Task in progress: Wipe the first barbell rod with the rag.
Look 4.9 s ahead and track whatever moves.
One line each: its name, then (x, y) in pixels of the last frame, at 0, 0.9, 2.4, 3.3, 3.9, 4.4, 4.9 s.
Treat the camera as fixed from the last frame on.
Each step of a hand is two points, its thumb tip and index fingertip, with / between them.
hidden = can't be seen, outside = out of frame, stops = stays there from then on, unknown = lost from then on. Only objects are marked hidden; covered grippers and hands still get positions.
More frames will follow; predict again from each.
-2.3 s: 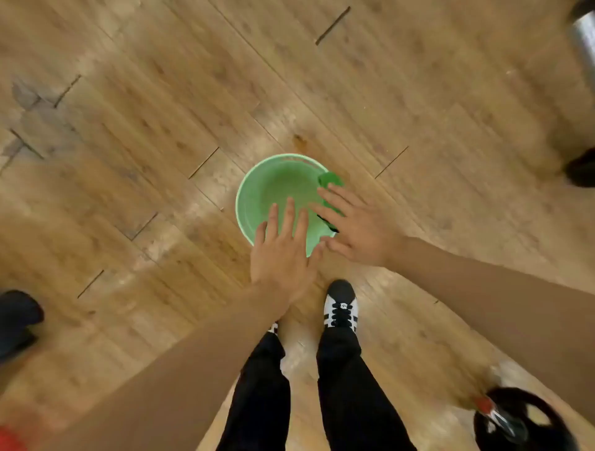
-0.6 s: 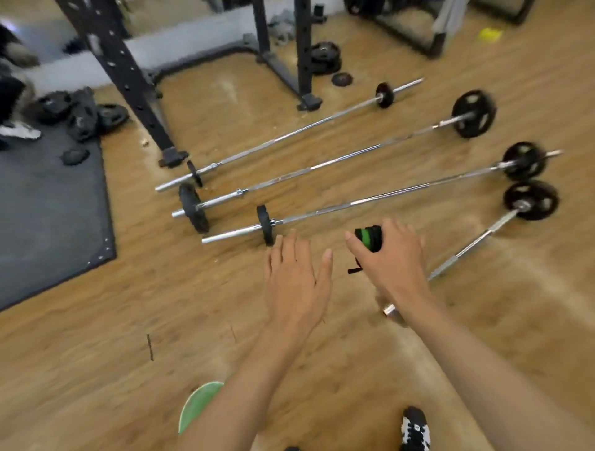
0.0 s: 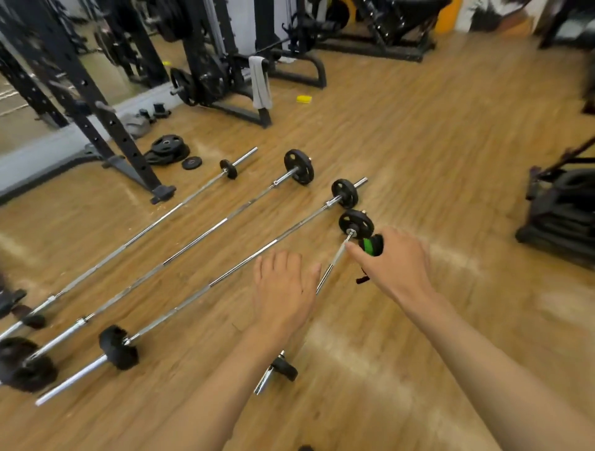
green and black rag: (372, 246) (419, 119) (361, 206) (350, 214) (349, 214) (349, 216) (353, 219)
short barbell with black plates: (321, 284) (321, 284) (321, 284) (317, 284) (315, 285) (313, 285) (345, 249)
left hand: (312, 263)/(298, 270) (381, 120)/(365, 134) (358, 204)/(345, 207) (351, 207)/(337, 210) (348, 205)/(335, 209) (349, 203)/(335, 205) (354, 208)/(341, 206)
right hand: (349, 239)/(376, 252) (408, 116)/(422, 125) (362, 204)/(364, 205) (351, 214)/(345, 216) (350, 215)/(346, 214) (351, 216)/(343, 214) (354, 219)/(348, 217)

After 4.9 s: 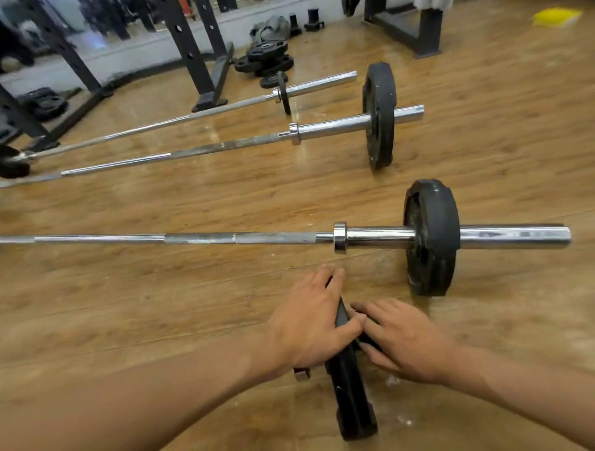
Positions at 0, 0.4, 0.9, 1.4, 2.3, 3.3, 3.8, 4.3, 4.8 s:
green and black rag: (366, 338) (367, 328) (372, 327) (370, 318) (370, 326) (386, 368) (391, 385) (387, 334) (380, 312)
short barbell with black plates: (342, 372) (349, 364) (350, 363) (351, 358) (347, 360) (268, 396) (246, 392) (343, 375) (342, 354)
left hand: (362, 314)/(341, 265) (362, 318)/(336, 259) (360, 315)/(336, 265) (358, 307)/(335, 264) (348, 305)/(334, 269) (372, 406)/(371, 322) (371, 400)/(374, 324) (361, 373)/(368, 308) (362, 353)/(354, 284)
right hand: (359, 344)/(351, 316) (364, 338)/(357, 319) (375, 321)/(369, 308) (364, 319)/(364, 315) (372, 324)/(371, 312) (385, 374)/(377, 351) (391, 392)/(373, 363) (389, 335)/(382, 310) (377, 316)/(372, 287)

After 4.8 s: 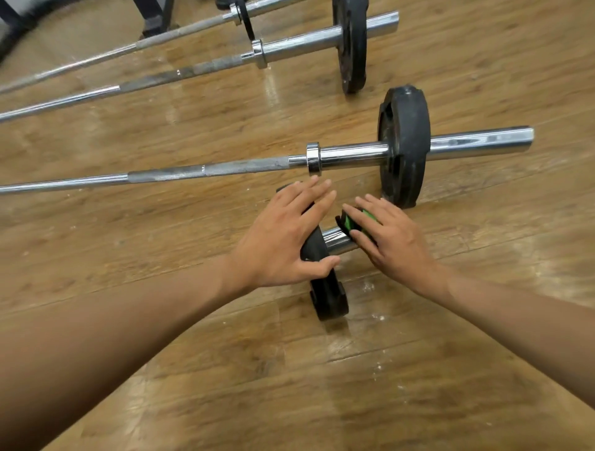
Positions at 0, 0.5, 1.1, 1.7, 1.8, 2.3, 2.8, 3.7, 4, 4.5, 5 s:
green and black rag: (355, 222) (335, 219) (354, 219) (348, 234) (348, 232) (353, 233) (342, 230) (353, 233) (348, 223) (329, 228) (334, 222)
short barbell with black plates: (323, 274) (314, 256) (319, 267) (208, 296) (199, 297) (192, 294) (144, 300) (315, 273) (318, 274) (320, 268) (318, 266)
left hand: (337, 253)/(328, 193) (329, 216)/(311, 168) (340, 240)/(318, 183) (344, 277)/(331, 210) (344, 276)/(331, 209) (343, 269)/(330, 205) (340, 262)/(328, 199) (337, 256)/(327, 194) (336, 249)/(326, 189) (330, 236)/(318, 179) (330, 238)/(317, 181)
right hand: (352, 226)/(347, 200) (328, 227)/(325, 201) (350, 202)/(353, 208) (338, 242)/(337, 222) (339, 241)/(337, 221) (347, 239)/(337, 218) (343, 226)/(341, 214) (344, 221)/(348, 213) (346, 233)/(345, 215) (329, 231)/(327, 214) (336, 233)/(334, 217)

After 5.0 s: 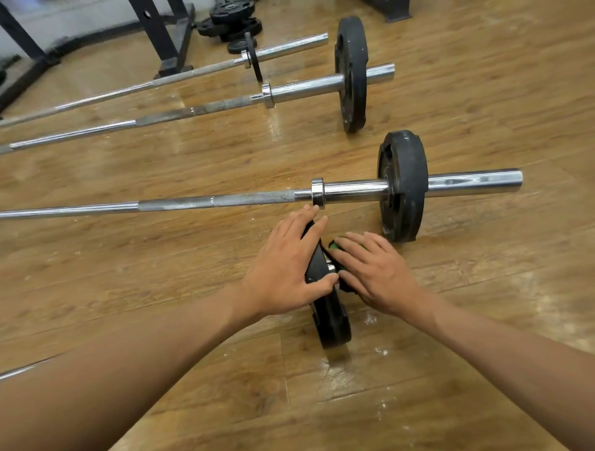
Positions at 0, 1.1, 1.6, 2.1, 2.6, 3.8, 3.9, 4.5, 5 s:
green and black rag: (337, 256) (357, 266) (352, 259) (254, 287) (255, 303) (271, 300) (251, 302) (236, 309) (217, 311)
short barbell with black plates: (327, 302) (139, 342) outside outside outside outside outside outside outside
left hand: (336, 272)/(323, 217) (343, 299)/(332, 234) (274, 306)/(267, 240) (187, 364)/(174, 298) (220, 329)/(209, 292) (205, 318)/(197, 302) (199, 316)/(196, 299) (177, 328)/(173, 314) (175, 324)/(179, 309)
right hand: (340, 267)/(337, 250) (354, 244)/(357, 254) (350, 240)/(355, 245) (232, 313)/(245, 270) (240, 311)/(259, 286) (241, 304)/(234, 286) (216, 311)/(211, 297) (236, 307)/(244, 306) (214, 312)/(222, 312)

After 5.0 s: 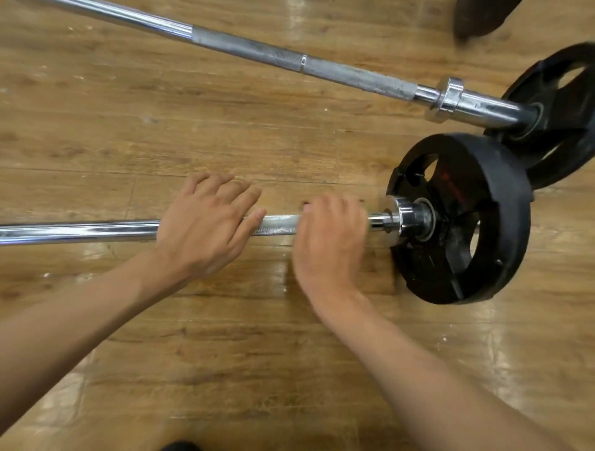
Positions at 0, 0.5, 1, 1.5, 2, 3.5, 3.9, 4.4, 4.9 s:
green and black rag: (311, 206) (297, 205) (296, 210) (289, 207) (269, 220) (176, 294) (322, 310) (245, 287) (188, 241)
short barbell with black plates: (84, 232) (102, 235) (88, 236) (50, 234) (67, 231) (68, 339) (8, 377) (11, 346) (54, 276)
left hand: (262, 207)/(250, 190) (253, 207)/(245, 186) (255, 209)/(238, 189) (124, 203)/(116, 180) (110, 205)/(107, 188) (95, 296)/(90, 251) (82, 320)/(80, 274) (97, 288)/(88, 249) (108, 235)/(97, 206)
right hand: (313, 206)/(312, 209) (274, 207)/(278, 210) (293, 206)/(299, 208) (278, 204)/(281, 212) (257, 211)/(269, 202) (161, 310)/(166, 279) (308, 310)/(317, 303) (227, 294)/(240, 275) (169, 247)/(179, 241)

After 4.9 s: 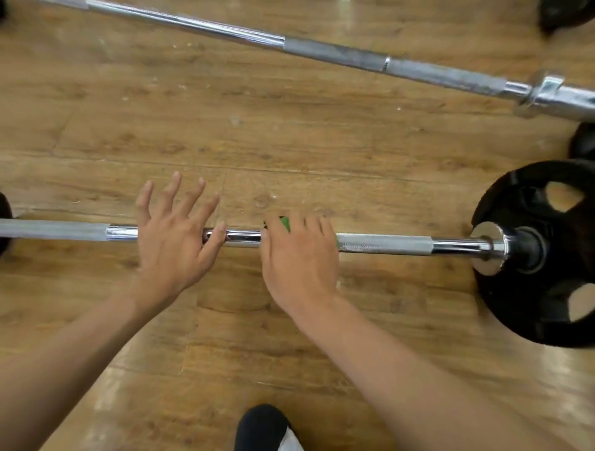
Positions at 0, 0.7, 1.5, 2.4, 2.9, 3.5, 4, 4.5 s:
green and black rag: (285, 224) (331, 198) (281, 199) (287, 194) (281, 193) (142, 182) (142, 187) (198, 204)
short barbell with black plates: (214, 236) (209, 200) (216, 209) (205, 198) (191, 194) (214, 196) (216, 206) (211, 224)
left hand: (223, 215)/(209, 192) (226, 178)/(212, 172) (225, 188)/(201, 187) (133, 196)/(140, 178) (125, 197)/(138, 181) (111, 176)/(120, 172) (111, 186)/(120, 177) (105, 205)/(113, 195)
right hand: (272, 228)/(275, 224) (298, 193)/(305, 189) (266, 213)/(275, 198) (251, 216)/(280, 189) (250, 218)/(276, 179) (113, 191)/(143, 176) (102, 197)/(145, 186) (155, 206)/(201, 210)

